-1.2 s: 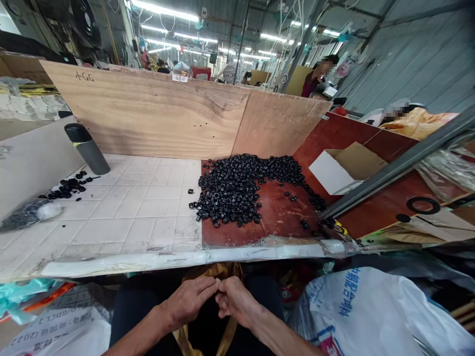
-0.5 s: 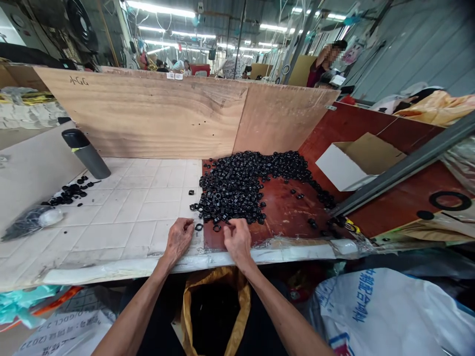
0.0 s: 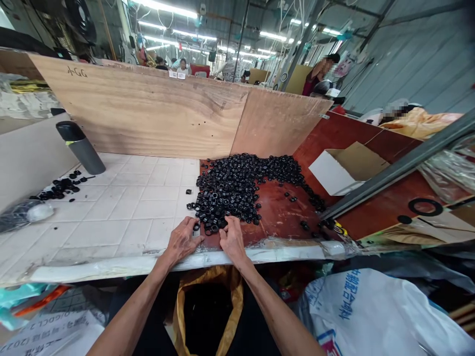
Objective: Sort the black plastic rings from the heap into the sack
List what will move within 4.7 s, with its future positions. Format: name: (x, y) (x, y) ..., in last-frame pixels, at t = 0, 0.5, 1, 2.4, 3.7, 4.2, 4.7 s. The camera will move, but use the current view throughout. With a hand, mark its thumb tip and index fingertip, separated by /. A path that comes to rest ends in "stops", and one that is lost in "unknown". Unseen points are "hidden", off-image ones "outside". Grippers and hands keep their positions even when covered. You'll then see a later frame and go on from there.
small bunch of black plastic rings: (197, 226) (207, 234) (204, 235) (203, 238) (209, 235) stops
left hand: (200, 235)/(201, 221) (205, 238)/(207, 233) (202, 239)/(205, 235) (207, 241)/(210, 235) stops
right hand: (224, 231)/(223, 218) (215, 238)/(210, 230) (219, 233)/(218, 226) (235, 237)/(235, 229) (213, 235)/(210, 233) stops

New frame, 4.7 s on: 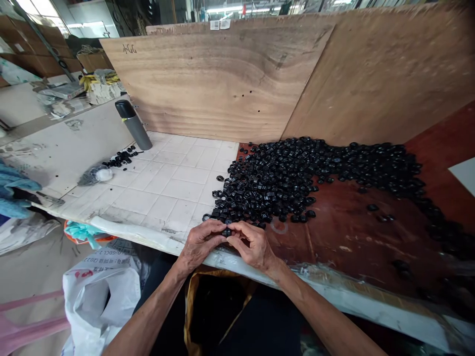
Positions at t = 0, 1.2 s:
small bunch of black plastic rings: (227, 231) (227, 270)
left hand: (224, 239)/(227, 230) (223, 275)/(226, 263)
right hand: (230, 235)/(228, 232) (232, 261)/(230, 270)

